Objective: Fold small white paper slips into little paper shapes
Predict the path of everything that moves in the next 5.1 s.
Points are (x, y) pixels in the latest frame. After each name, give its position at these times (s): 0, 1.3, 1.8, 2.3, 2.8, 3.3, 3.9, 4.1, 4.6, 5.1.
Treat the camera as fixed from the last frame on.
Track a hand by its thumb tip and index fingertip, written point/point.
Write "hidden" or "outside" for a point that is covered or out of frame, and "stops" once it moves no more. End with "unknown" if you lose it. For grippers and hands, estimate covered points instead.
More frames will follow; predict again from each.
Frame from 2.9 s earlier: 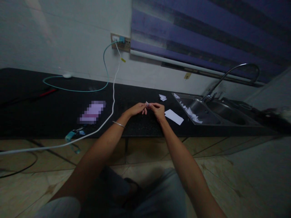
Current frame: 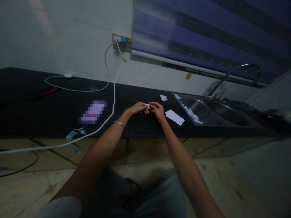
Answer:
left hand: (150, 107)/(149, 111) (150, 106)/(148, 110) (150, 105)/(148, 108) (149, 103)/(146, 107) (147, 102)/(145, 106) (148, 100)/(147, 106) (149, 100)/(151, 105) (150, 102)/(151, 106) (148, 100)/(148, 107) (148, 102)/(147, 105)

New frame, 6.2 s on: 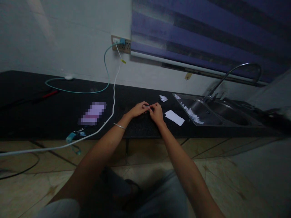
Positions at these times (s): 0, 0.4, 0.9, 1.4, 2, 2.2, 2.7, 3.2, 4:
small folded white paper shape: (148, 107) (162, 103) (164, 101) stops
flat white paper slip: (175, 117) (175, 117) (175, 117) (175, 117) (173, 117) (173, 117) (173, 116) (174, 117) (164, 105)
left hand: (150, 108)/(149, 107) (149, 107)/(148, 108) (148, 106)/(148, 109) (148, 106)/(148, 108) (147, 107)/(148, 109) (148, 107)/(148, 109) (148, 107)/(148, 110) (148, 105)/(148, 109) (144, 98)/(149, 106)
right hand: (149, 108)/(148, 108) (165, 105)/(163, 105) (166, 103)/(165, 105) (167, 108)/(168, 107) (171, 118)/(171, 112) (172, 117)/(173, 111) (173, 116)/(173, 110) (176, 114)/(175, 115) (169, 100)/(170, 103)

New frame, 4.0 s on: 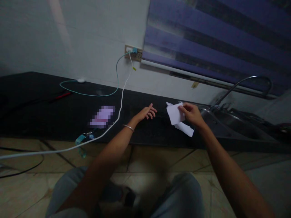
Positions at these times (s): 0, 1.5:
flat white paper slip: (176, 114) (156, 114)
left hand: (153, 104)/(157, 113) (158, 109)/(157, 114)
right hand: (179, 108)/(179, 111) (156, 113)/(157, 117)

